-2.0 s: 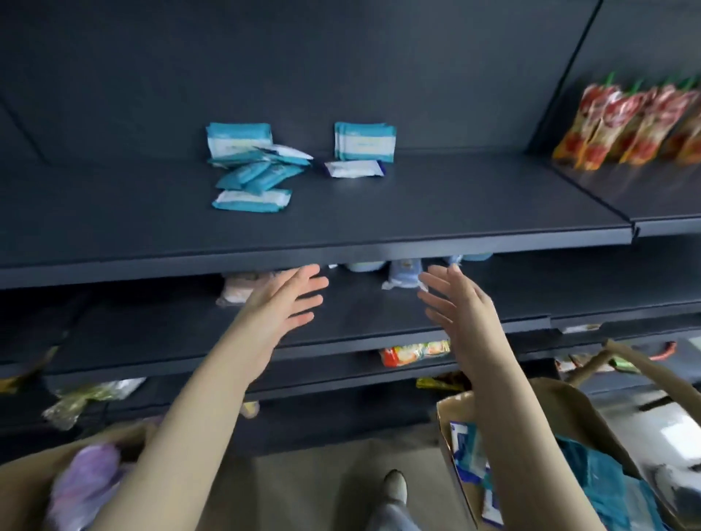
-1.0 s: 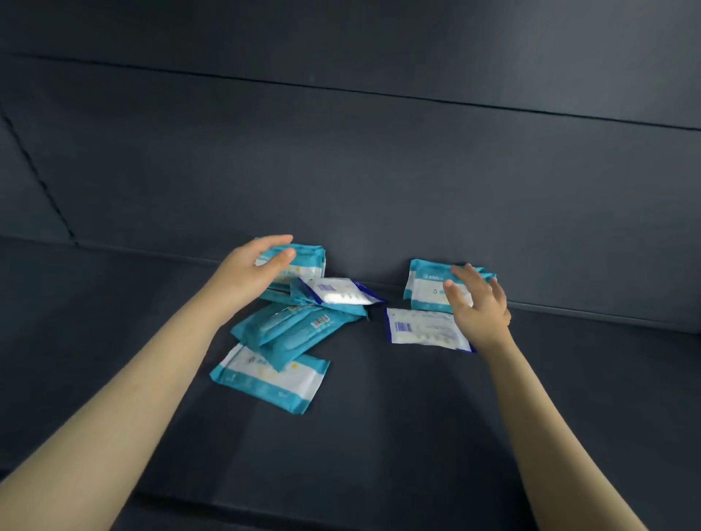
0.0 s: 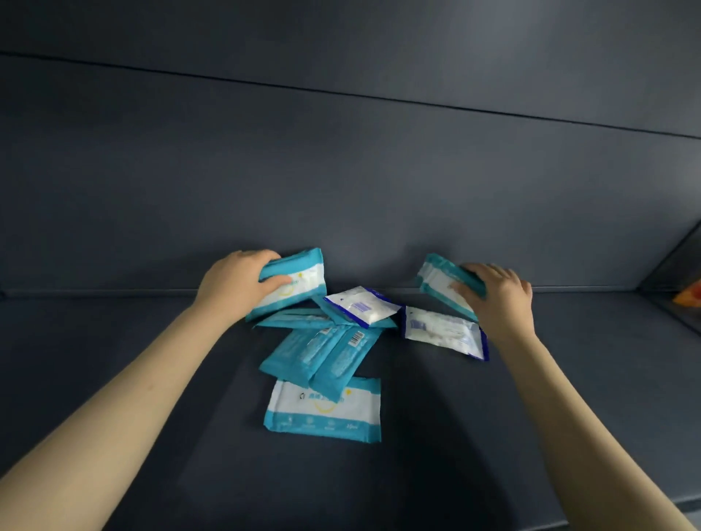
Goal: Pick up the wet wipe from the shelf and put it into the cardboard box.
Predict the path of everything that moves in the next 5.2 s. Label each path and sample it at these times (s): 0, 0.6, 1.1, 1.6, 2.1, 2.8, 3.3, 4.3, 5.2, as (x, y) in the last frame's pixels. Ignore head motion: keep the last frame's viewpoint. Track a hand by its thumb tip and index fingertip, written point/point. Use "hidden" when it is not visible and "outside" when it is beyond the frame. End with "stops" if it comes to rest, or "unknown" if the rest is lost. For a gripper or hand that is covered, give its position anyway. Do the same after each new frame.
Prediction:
stack of teal wet wipe packs: (289, 281) (380, 300) outside outside outside outside outside hidden hidden
stack of teal wet wipe packs: (451, 287) (547, 359) outside outside outside outside outside hidden hidden
white and blue wet wipe packs: (445, 332) (445, 332) (445, 332) (445, 332) (445, 332) (445, 332) (445, 332) (445, 332) (451, 312)
bunch of teal wet wipe packs: (298, 319) (298, 319) (298, 319) (298, 319) (298, 319) (298, 319) (298, 319) (298, 319) (288, 337)
left hand: (290, 274)/(279, 257) (379, 269)/(379, 283) outside outside outside outside outside (345, 463)/(341, 424) (345, 274)/(333, 290)
right hand: (456, 283)/(462, 267) (573, 335)/(539, 343) outside outside outside outside outside (550, 422)/(515, 404) (446, 307)/(451, 306)

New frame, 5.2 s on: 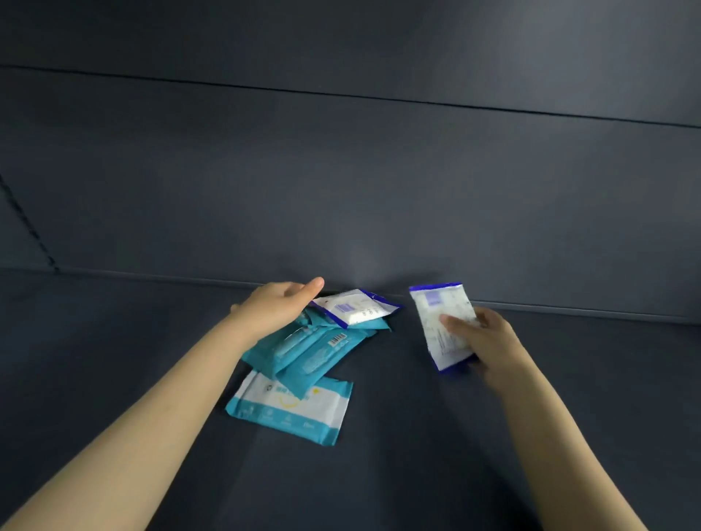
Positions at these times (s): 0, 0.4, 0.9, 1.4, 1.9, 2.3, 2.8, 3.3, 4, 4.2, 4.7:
white and blue wet wipe packs: (447, 324) (367, 316) (339, 306) (304, 304) (400, 328) (414, 356) (418, 352) (414, 351) (409, 349) (417, 347) (439, 367)
bunch of teal wet wipe packs: (256, 349) (258, 336) (254, 347) (251, 353) (257, 360) (270, 366) (268, 364) (268, 364) (265, 358) (266, 362) (284, 334)
left hand: (323, 271)/(321, 289) (276, 282)/(291, 306) (242, 324)/(254, 317) (223, 300)/(236, 311) (254, 334)/(259, 321) (268, 340)/(248, 299) (269, 287)/(294, 312) (319, 318)/(306, 290) (258, 334)/(248, 333) (260, 340)/(236, 357) (280, 330)/(263, 304)
right hand: (439, 318)/(448, 317) (362, 304)/(364, 316) (336, 291)/(338, 305) (297, 296)/(307, 298) (399, 325)/(401, 322) (404, 350)/(418, 346) (411, 345)/(418, 338) (409, 345)/(414, 337) (409, 341)/(411, 331) (420, 341)/(416, 330) (438, 366)/(434, 351)

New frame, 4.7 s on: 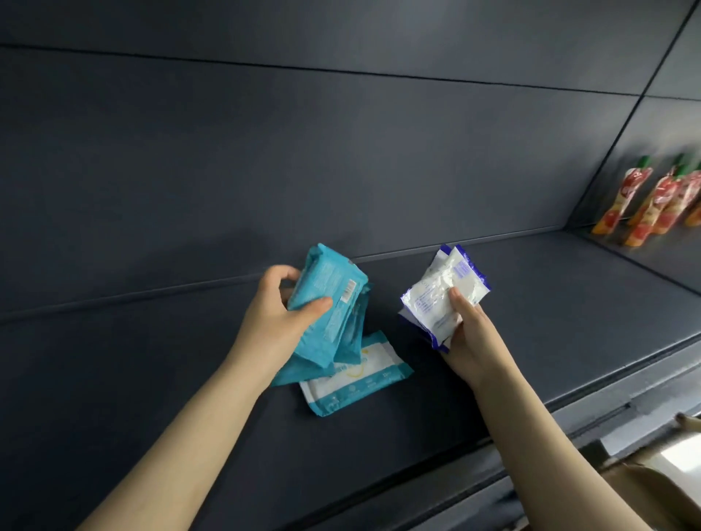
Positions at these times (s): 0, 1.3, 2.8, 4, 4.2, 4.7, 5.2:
white and blue wet wipe packs: (444, 296) outside (637, 499) stops
bunch of teal wet wipe packs: (326, 301) outside hidden hidden hidden hidden hidden
bunch of teal wet wipe packs: (345, 342) hidden hidden (339, 328) (337, 320) (311, 323) (312, 332)
pair of teal and white wet wipe packs: (344, 284) (344, 284) (344, 284) (344, 284) (340, 282) (380, 277) (370, 362)
left hand: (329, 296)/(306, 278) outside outside (316, 327)/(281, 322) (346, 312)/(286, 304) (314, 330)/(273, 298) (311, 325)/(295, 316)
right hand: (450, 291)/(436, 284) outside outside (386, 285)/(382, 289) (355, 273)/(362, 277) (402, 270)/(403, 268) (404, 341)/(406, 330)

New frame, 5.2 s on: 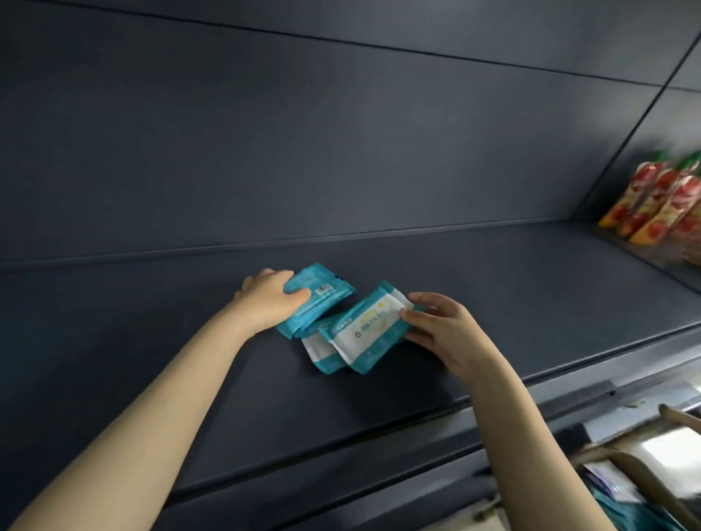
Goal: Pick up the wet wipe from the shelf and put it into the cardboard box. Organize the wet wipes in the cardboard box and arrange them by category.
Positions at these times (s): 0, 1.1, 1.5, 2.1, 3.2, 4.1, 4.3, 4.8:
bunch of teal wet wipe packs: (314, 297) (410, 327) (656, 459) outside (620, 502) stops
pair of teal and white wet wipe packs: (367, 326) (537, 346) outside outside hidden hidden hidden hidden
left hand: (314, 290)/(300, 282) (415, 303)/(415, 306) (663, 450)/(658, 436) (676, 509)/(651, 504) outside outside outside outside
right hand: (400, 310)/(403, 301) (551, 346)/(540, 326) outside outside outside outside outside outside

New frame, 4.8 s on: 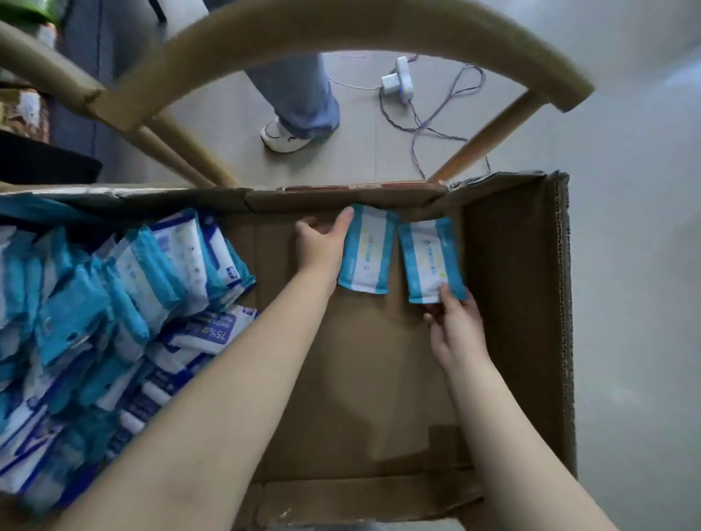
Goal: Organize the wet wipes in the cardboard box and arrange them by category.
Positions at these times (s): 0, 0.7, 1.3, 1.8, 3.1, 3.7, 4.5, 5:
teal wet wipe pack: (368, 250) (389, 251) (389, 251) (389, 251) hidden hidden hidden hidden
teal wet wipe pack: (74, 310) (74, 310) (69, 306) outside (381, 249) (388, 244) stops
teal wet wipe pack: (148, 274) (148, 274) (148, 274) (143, 271) (440, 252) stops
teal wet wipe pack: (38, 208) (38, 208) (38, 208) (38, 208) (38, 208) (38, 208) (38, 208) (48, 235)
left hand: (355, 204)/(324, 220) (191, 276)/(191, 264) (74, 340)/(61, 310) outside (365, 256)/(359, 246) (223, 288)/(221, 266) outside outside
right hand: (441, 285)/(445, 279) (355, 303)/(354, 301) (140, 287)/(159, 281) (154, 281)/(162, 280) (459, 260)/(466, 252) (363, 270)/(374, 255) outside/(38, 191) (22, 227)/(44, 240)

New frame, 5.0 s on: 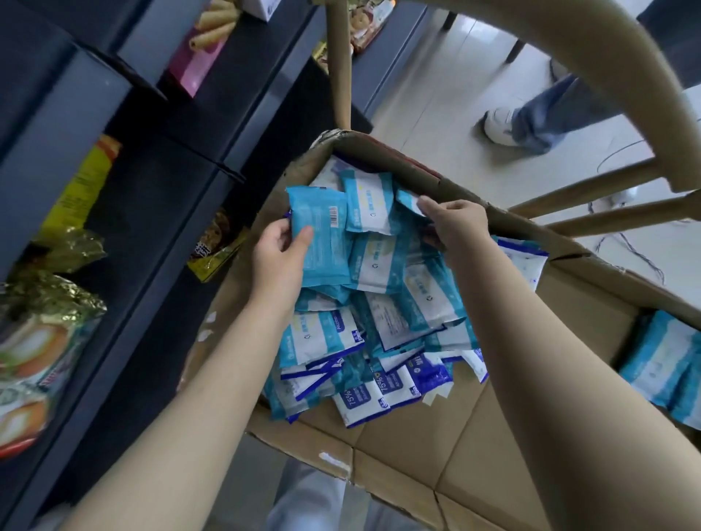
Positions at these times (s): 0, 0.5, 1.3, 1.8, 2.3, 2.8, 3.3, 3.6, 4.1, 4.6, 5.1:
teal wet wipe pack: (319, 235) (459, 296) (624, 433) (622, 431) (622, 431) (622, 431) hidden hidden hidden hidden hidden
teal wet wipe pack: (413, 204) (552, 313) (676, 463) (671, 459) (671, 459) (671, 459) (671, 459) hidden hidden hidden hidden
teal wet wipe pack: (370, 201) (370, 201) (370, 201) (370, 201) (370, 204) (364, 237) (567, 380) (634, 436) (622, 434) stops
teal wet wipe pack: (429, 293) (429, 293) (429, 293) (429, 293) (429, 293) (448, 302) (637, 426) (688, 467) (673, 457) stops
teal wet wipe pack: (378, 261) (378, 261) (378, 261) (378, 261) (378, 261) (378, 261) (378, 261) (378, 261) (378, 261) (378, 261) (397, 254)
teal wet wipe pack: (478, 276) (478, 276) (478, 276) (478, 276) (478, 276) (478, 276) (478, 276) (478, 276) (478, 276) (478, 276) (515, 293)
left hand: (307, 227)/(300, 218) (434, 287)/(443, 276) (620, 424)/(610, 411) (486, 324)/(482, 310) (369, 205)/(343, 222) (355, 247)/(355, 252) (564, 394)/(550, 364) (626, 439)/(624, 423) (605, 400)/(601, 369) (384, 273)/(355, 247) (386, 257)/(385, 261)
right hand: (418, 193)/(425, 211) (558, 338)/(562, 315) (688, 484)/(697, 476) (624, 388)/(629, 375) (444, 285)/(453, 280) (476, 299)/(483, 302) (665, 461)/(668, 449) outside (690, 452)/(693, 440) (511, 284)/(512, 277) (541, 309)/(533, 304)

